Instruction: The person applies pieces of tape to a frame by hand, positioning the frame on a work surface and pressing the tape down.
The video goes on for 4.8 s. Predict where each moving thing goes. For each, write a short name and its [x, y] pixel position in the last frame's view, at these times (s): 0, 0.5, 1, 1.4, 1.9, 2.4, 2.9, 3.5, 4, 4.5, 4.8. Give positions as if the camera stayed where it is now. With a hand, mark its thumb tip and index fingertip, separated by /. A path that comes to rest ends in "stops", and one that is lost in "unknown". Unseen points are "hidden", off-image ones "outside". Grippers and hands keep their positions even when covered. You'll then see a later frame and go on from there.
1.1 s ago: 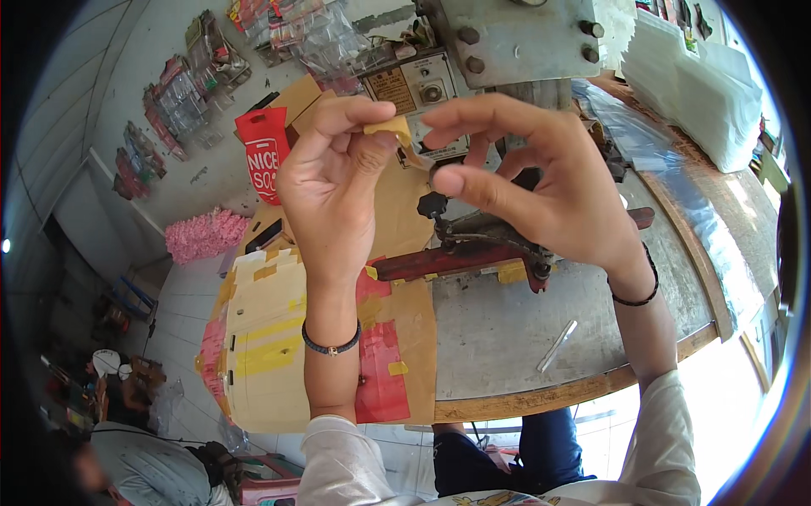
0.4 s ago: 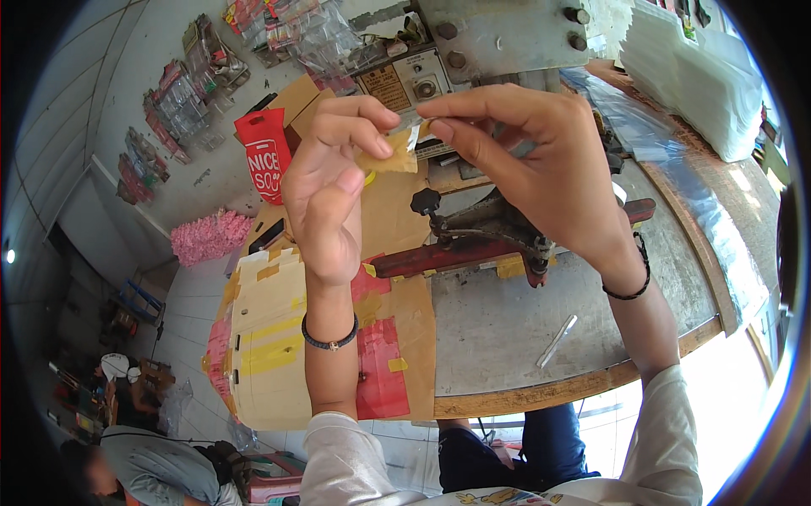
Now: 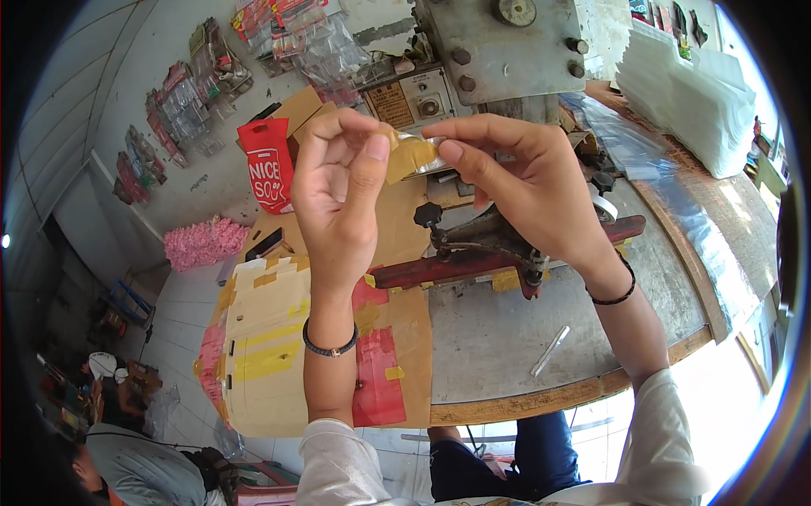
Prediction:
yellow-brown tape piece with white backing: [411, 156] [417, 156] [418, 156] [401, 218] [396, 232] [407, 229] [409, 224] [413, 242] [406, 246] [403, 237] [405, 229]
left hand: [392, 144]/[366, 124] [406, 146]/[409, 129] [401, 145]/[406, 132] [414, 191]/[409, 180] [395, 197]/[382, 206] [402, 204]/[411, 211] [406, 210]/[400, 220] [423, 234]/[394, 248] [422, 260]/[382, 254] [415, 249]/[378, 242] [406, 235]/[377, 234]
right hand: [446, 152]/[433, 139] [451, 151]/[435, 144] [456, 151]/[441, 143] [458, 184]/[446, 165] [458, 228]/[458, 199] [443, 211]/[431, 183] [456, 219]/[447, 210] [440, 240]/[458, 244] [444, 270]/[449, 256] [446, 260]/[444, 247] [449, 252]/[443, 244]

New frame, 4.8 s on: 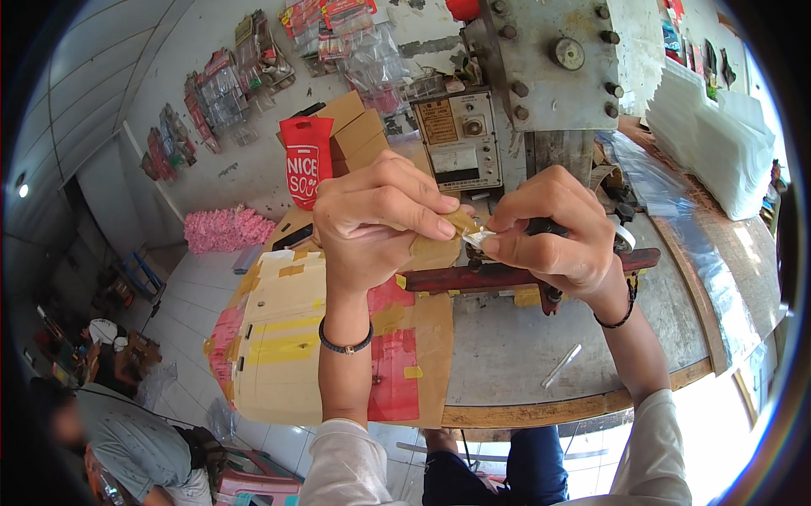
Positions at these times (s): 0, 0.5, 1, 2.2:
yellow-brown tape piece with white backing: [460, 229] [455, 226] [451, 228] [442, 225]
left hand: [461, 234]/[436, 230] [455, 214]/[442, 223] [454, 218]/[439, 224] [447, 219]/[428, 218]

